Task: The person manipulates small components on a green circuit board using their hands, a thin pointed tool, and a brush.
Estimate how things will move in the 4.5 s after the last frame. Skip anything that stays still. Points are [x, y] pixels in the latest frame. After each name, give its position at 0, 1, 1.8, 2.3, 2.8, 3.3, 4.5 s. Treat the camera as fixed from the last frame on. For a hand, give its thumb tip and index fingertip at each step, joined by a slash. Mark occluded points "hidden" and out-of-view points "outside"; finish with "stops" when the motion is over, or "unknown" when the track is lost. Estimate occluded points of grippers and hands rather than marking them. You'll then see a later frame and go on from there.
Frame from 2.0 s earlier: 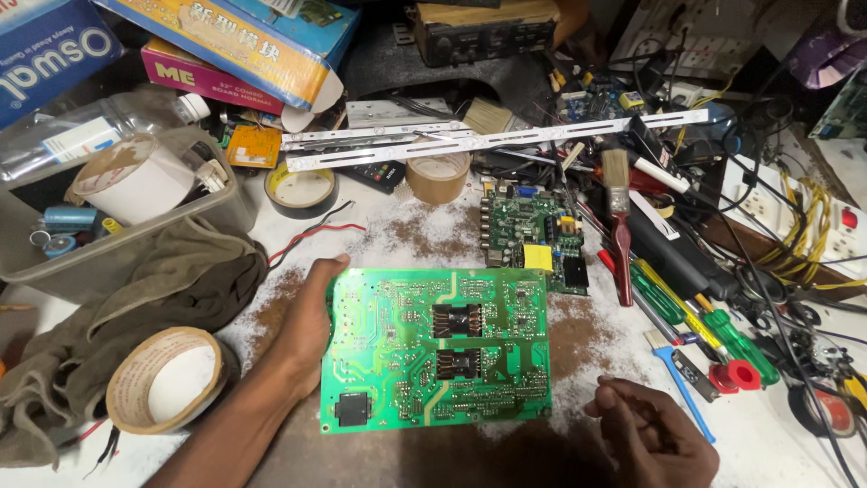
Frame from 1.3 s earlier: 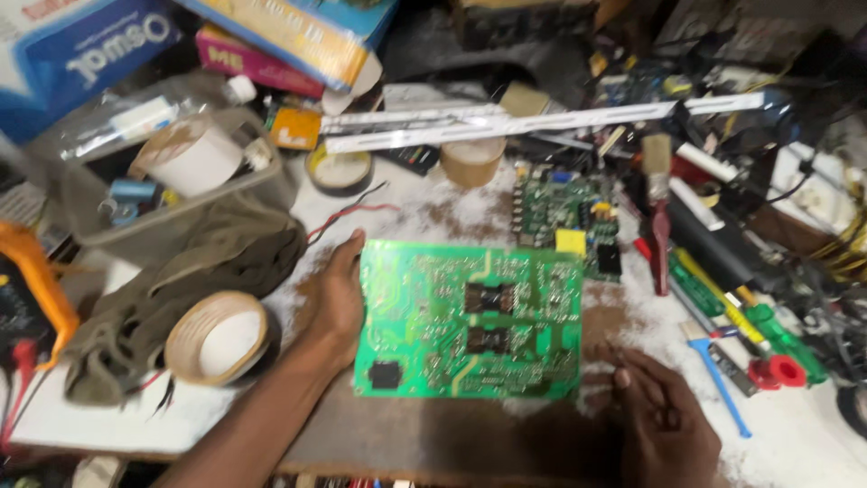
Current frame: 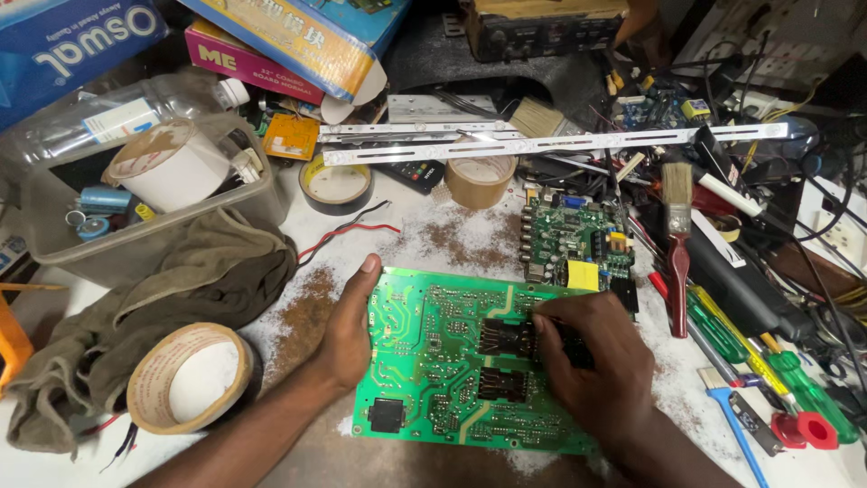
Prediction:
large green circuit board: [481, 361] [484, 365] [509, 390] [496, 376] [497, 363] [495, 374] [497, 375]
thin pointed metal blade: hidden hidden [664, 270] [657, 271] hidden hidden [456, 347]
left hand: [370, 261]/[420, 287] [369, 269]/[399, 255] [377, 335]/[380, 300] [359, 286]/[406, 309] [363, 273]/[416, 266] [368, 279]/[428, 294] [378, 275]/[432, 278]
right hand: [539, 317]/[543, 307] [546, 306]/[553, 295] [641, 261]/[651, 263] [632, 264]/[637, 255] [515, 351]/[524, 347] [461, 355]/[460, 339] [441, 358]/[443, 345]

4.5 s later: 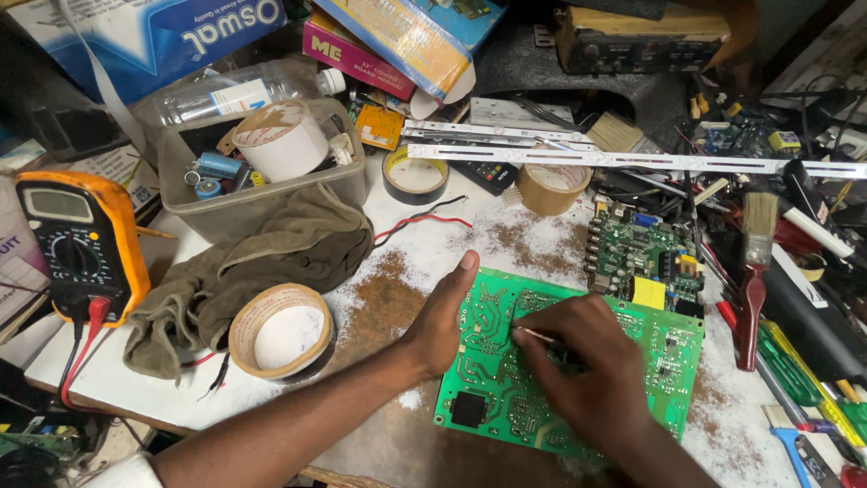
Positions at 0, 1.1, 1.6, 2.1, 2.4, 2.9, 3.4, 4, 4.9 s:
large green circuit board: [569, 369] [565, 368] [566, 373] [580, 380] [579, 377] [570, 368] [575, 372] [562, 351] [574, 362]
thin pointed metal blade: [536, 335] [561, 311] hidden hidden hidden hidden hidden [604, 485] hidden
left hand: [465, 259]/[507, 270] [468, 259]/[512, 292] [469, 264]/[512, 306] [459, 280]/[502, 306] [466, 284]/[479, 259] [450, 268]/[486, 259] [456, 266]/[483, 251] [448, 244]/[469, 229] [466, 254]/[486, 266]
right hand: [520, 343]/[524, 330] [560, 322]/[566, 283] [523, 335]/[527, 325] [526, 340]/[528, 327] [531, 340]/[538, 330] [573, 367]/[592, 363] outside [574, 464]/[592, 447] [525, 371]/[528, 362]

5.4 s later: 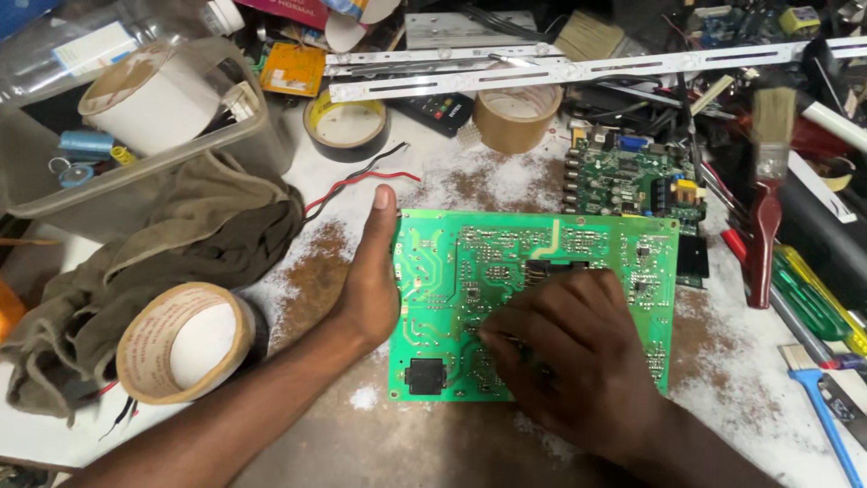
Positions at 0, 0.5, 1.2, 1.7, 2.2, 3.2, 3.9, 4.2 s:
left hand: [378, 201]/[430, 188] [391, 198]/[437, 186] stops
right hand: [493, 336]/[493, 323] [481, 344]/[479, 325] [472, 343]/[475, 328] [474, 339]/[474, 324] [472, 346]/[470, 331] [478, 336]/[475, 321] [475, 347]/[476, 332] [475, 348]/[473, 333]

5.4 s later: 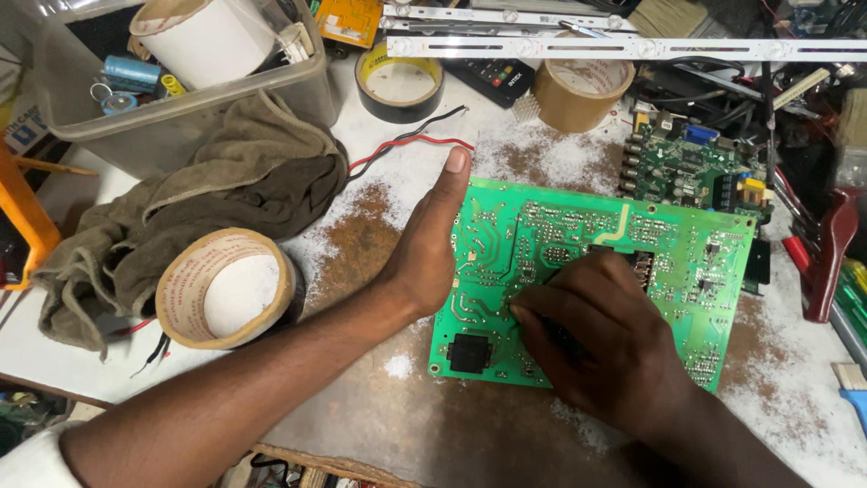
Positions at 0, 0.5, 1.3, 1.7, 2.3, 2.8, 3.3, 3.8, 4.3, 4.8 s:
large green circuit board: [592, 286] [594, 288] [589, 292] [586, 292] stops
right hand: [520, 316]/[524, 299] [518, 328]/[517, 312] [515, 318]/[519, 306] [510, 324]/[515, 309] [510, 334]/[509, 321] [515, 314]/[521, 305] stops

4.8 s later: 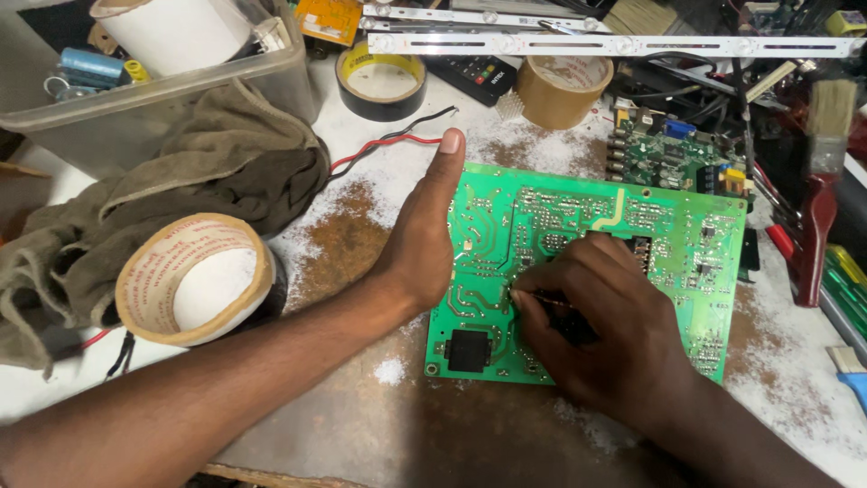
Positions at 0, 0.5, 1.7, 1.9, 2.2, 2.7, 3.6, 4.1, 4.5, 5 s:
left hand: [442, 145]/[460, 141] [443, 142]/[462, 141] [440, 145]/[460, 142] [441, 146]/[456, 143] [444, 145]/[462, 140] [446, 145]/[465, 141] [448, 144]/[487, 159] [445, 142]/[466, 143] [446, 144]/[484, 155] [447, 145]/[464, 142]
right hand: [518, 300]/[525, 288] [522, 297]/[527, 284] [516, 302]/[524, 290] [518, 299]/[526, 290] [517, 312]/[522, 300] [520, 318]/[520, 303] [520, 310]/[526, 298] [517, 307]/[526, 295] [519, 322]/[518, 305] [518, 317]/[517, 302]

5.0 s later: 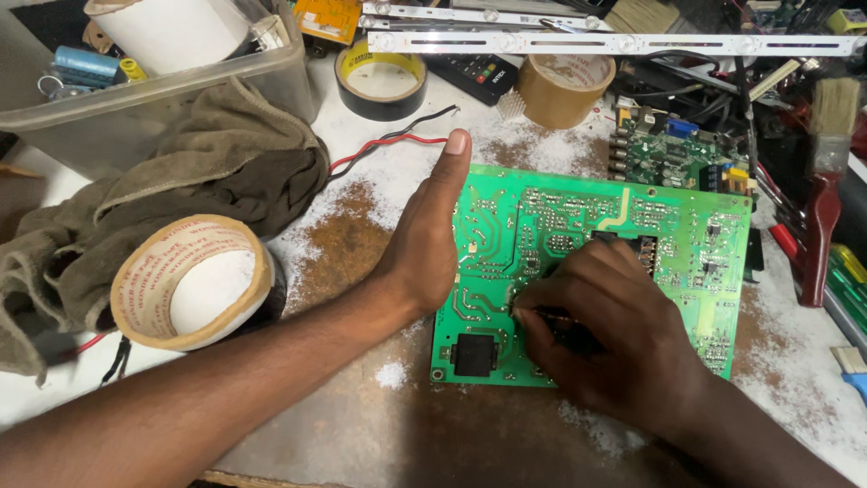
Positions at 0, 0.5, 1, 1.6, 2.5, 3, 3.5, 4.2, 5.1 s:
thin pointed metal blade: [553, 317] [551, 316] [551, 321] [552, 312] hidden hidden hidden [775, 422] hidden
small blue-handled brush: [855, 380] [855, 380] [855, 380] [855, 380] hidden hidden hidden [844, 392] [586, 344]
right hand: [522, 319]/[522, 303] [523, 322]/[524, 303] [524, 327]/[524, 312] [526, 323]/[529, 311] [775, 156]/[794, 135] [766, 228]/[776, 204] [812, 336]/[825, 295] outside [597, 397]/[590, 366]

